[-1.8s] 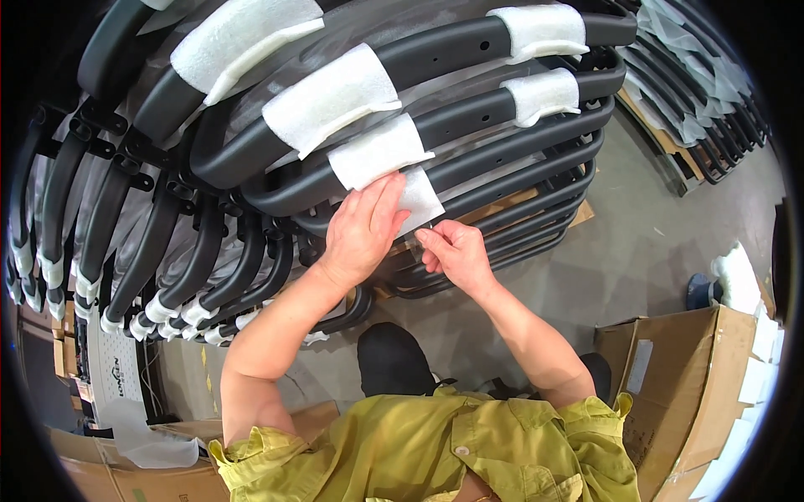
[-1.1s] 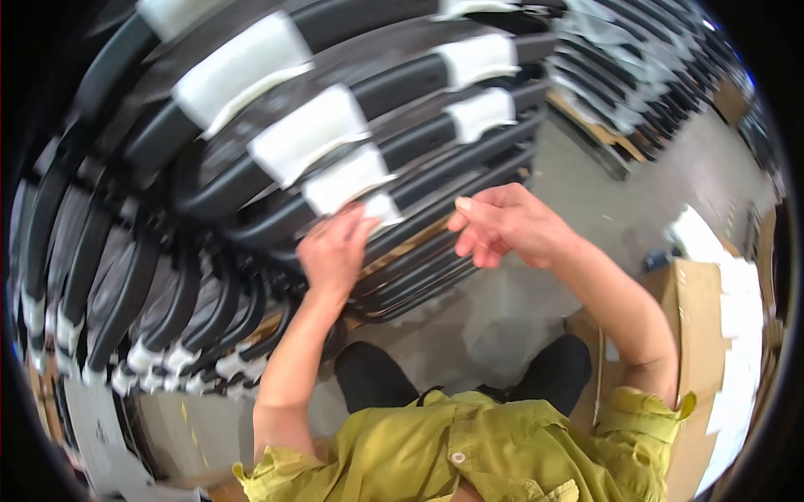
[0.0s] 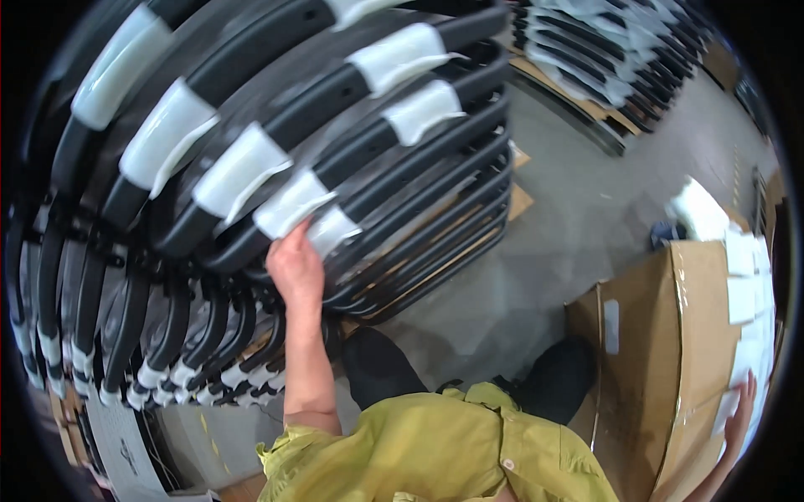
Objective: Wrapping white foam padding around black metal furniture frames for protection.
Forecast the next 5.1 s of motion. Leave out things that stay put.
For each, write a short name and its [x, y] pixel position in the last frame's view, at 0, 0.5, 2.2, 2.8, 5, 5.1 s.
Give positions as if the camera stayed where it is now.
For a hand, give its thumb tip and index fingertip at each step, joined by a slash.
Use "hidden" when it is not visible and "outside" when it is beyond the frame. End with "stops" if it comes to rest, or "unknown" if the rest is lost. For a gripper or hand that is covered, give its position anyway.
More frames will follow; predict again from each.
white foam sheet: [332, 232] [335, 232] [317, 243] stops
white foam sheet: [729, 409] [736, 237] [422, 168] [427, 149] [423, 160] [423, 160]
left hand: [299, 235]/[305, 216] [309, 229]/[307, 224] [413, 190]/[412, 184] [402, 186]/[409, 142] [395, 193]/[395, 172] [398, 234]/[402, 216]
right hand: [739, 408]/[745, 377] [749, 255]/[742, 222] [433, 194]/[429, 192] [426, 156]/[422, 172] unknown

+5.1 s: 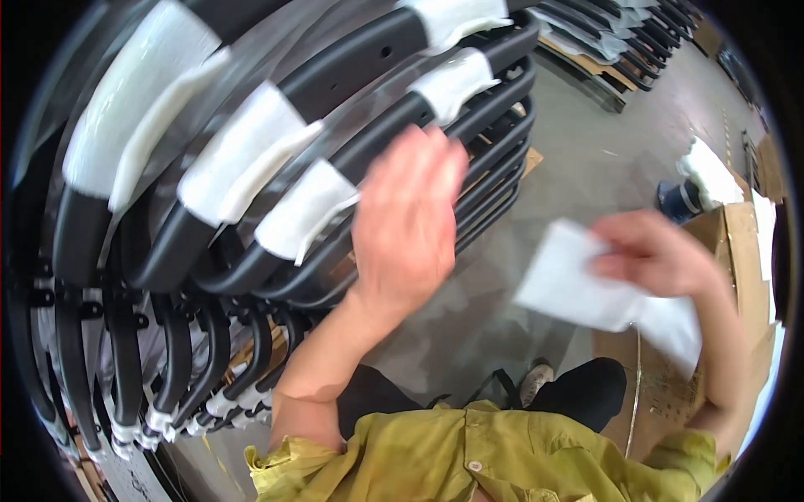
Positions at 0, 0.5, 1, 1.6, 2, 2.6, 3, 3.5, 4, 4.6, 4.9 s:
white foam sheet: [670, 329] [458, 307] [479, 307] [471, 307] [496, 303] [475, 309] [424, 318] [388, 268] [367, 266] [359, 238] [366, 234]
white foam sheet: [580, 279] [466, 242] [535, 182] [588, 177] [774, 285] [750, 307] stops
left hand: [440, 187]/[447, 158] [447, 335]/[424, 273] [485, 301]/[488, 293] [478, 304]/[478, 293] [497, 297]/[500, 289] [478, 321]/[467, 312] [416, 322]/[412, 313] [329, 244]/[312, 225] [328, 250]/[322, 236] [365, 270]/[367, 256] [362, 248]/[355, 228]
right hand: [611, 259]/[598, 246] [480, 221]/[465, 217] [554, 171]/[543, 166] [611, 158]/[599, 150] unknown

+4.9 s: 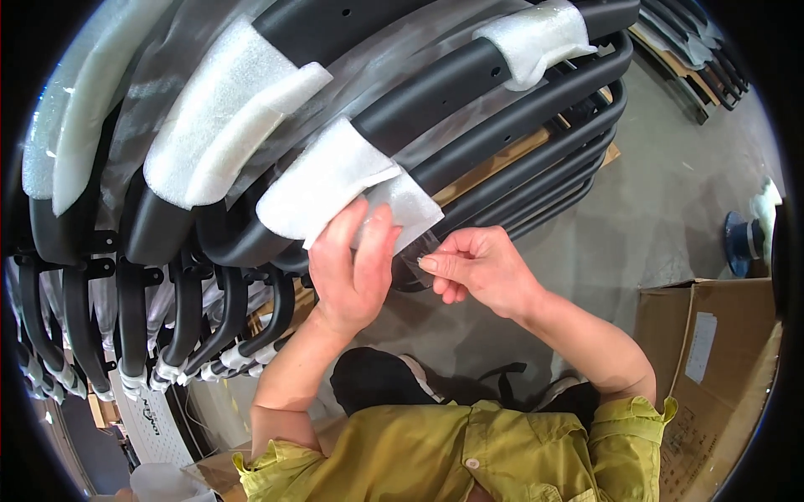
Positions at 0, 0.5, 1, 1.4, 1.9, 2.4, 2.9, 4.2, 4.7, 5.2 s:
white foam sheet: [402, 211] [386, 204] [374, 210] [381, 207] [405, 207] [416, 198] [379, 215] stops
white foam sheet: hidden hidden hidden hidden [681, 271] [536, 206] [528, 162] [540, 106] [552, 105] [560, 87]
left hand: [392, 230]/[384, 208] [387, 244]/[372, 204] [337, 202]/[330, 187] [338, 203]/[344, 179] [359, 214]/[367, 190] [435, 207]/[396, 162] [494, 74]/[469, 84] [544, 140]/[561, 128] [535, 116]/[546, 74] [540, 117]/[532, 80]
right hand: [425, 262]/[432, 271] [389, 197]/[386, 236] [690, 314]/[687, 301] unknown

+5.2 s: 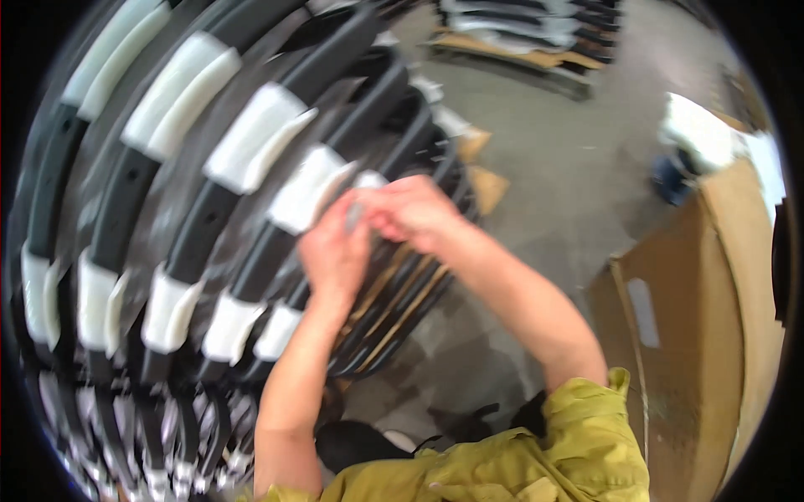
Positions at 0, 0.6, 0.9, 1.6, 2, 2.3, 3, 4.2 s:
white foam sheet: [367, 188] [357, 203] [363, 202] [355, 215] [356, 208] stops
white foam sheet: hidden hidden hidden hidden [419, 347] [384, 373] [353, 342] [331, 321]
left hand: [361, 220]/[347, 194] [336, 198]/[334, 179] [334, 203]/[335, 180] [339, 226]/[341, 198] [412, 337]/[454, 322] [368, 372]/[367, 358] [317, 331]/[313, 324] [332, 333]/[320, 320]
right hand: [360, 188]/[365, 212] [747, 155]/[742, 145] unknown

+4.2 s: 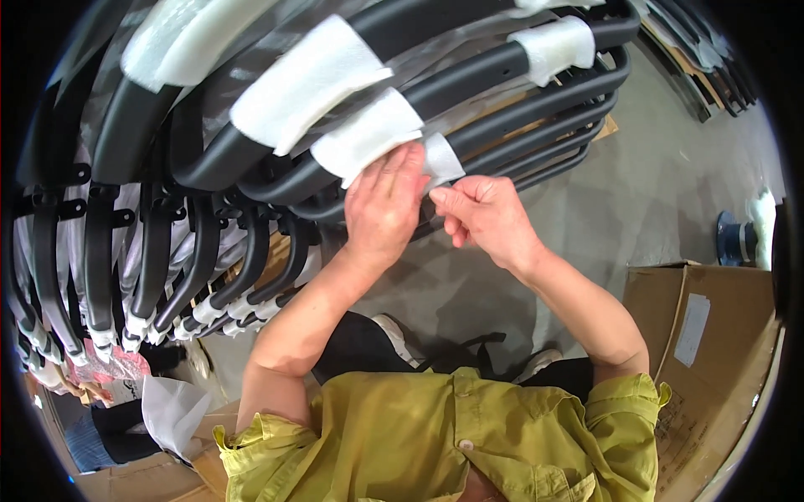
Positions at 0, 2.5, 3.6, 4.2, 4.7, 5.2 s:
white foam sheet: [437, 161] [459, 163] [426, 169] stops
white foam sheet: hidden [678, 186] [544, 137] [554, 112] [564, 102] [574, 106]
left hand: [419, 177]/[420, 152] [440, 183]/[456, 148] [524, 99]/[513, 93] [541, 129]/[549, 112] [530, 127]/[543, 88] [560, 105]/[550, 92]
right hand: [434, 197]/[443, 218] [733, 217]/[712, 146] [536, 154]/[529, 150] [549, 140]/[541, 144] [550, 106]/[549, 126] [643, 83]/[611, 101]

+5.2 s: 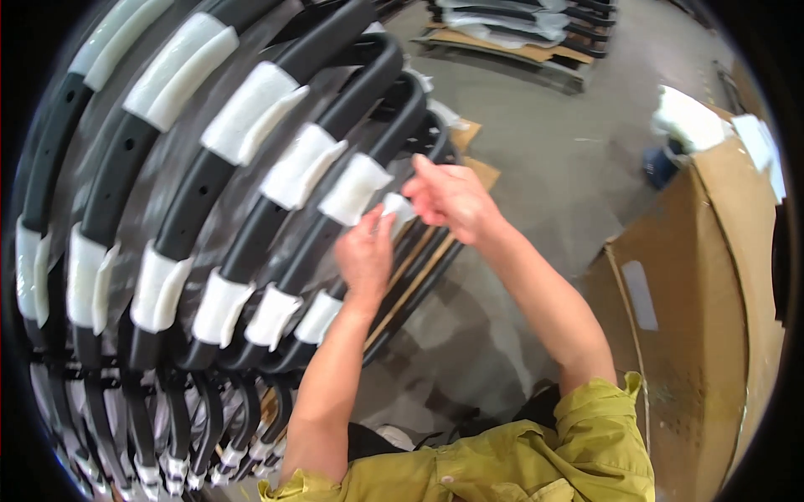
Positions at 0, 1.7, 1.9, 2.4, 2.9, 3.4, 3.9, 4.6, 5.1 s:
white foam sheet: [397, 210] [396, 209] [379, 227] stops
white foam sheet: hidden hidden [475, 334] [412, 341] [388, 336] [366, 339] [347, 332] [351, 329] [344, 329]
left hand: [388, 216]/[380, 209] [404, 238]/[378, 203] [445, 334]/[439, 281] [418, 350]/[424, 347] [334, 339]/[328, 325] [335, 332]/[332, 325] [338, 353]/[338, 346] [342, 339]/[333, 318] [346, 338]/[338, 324]

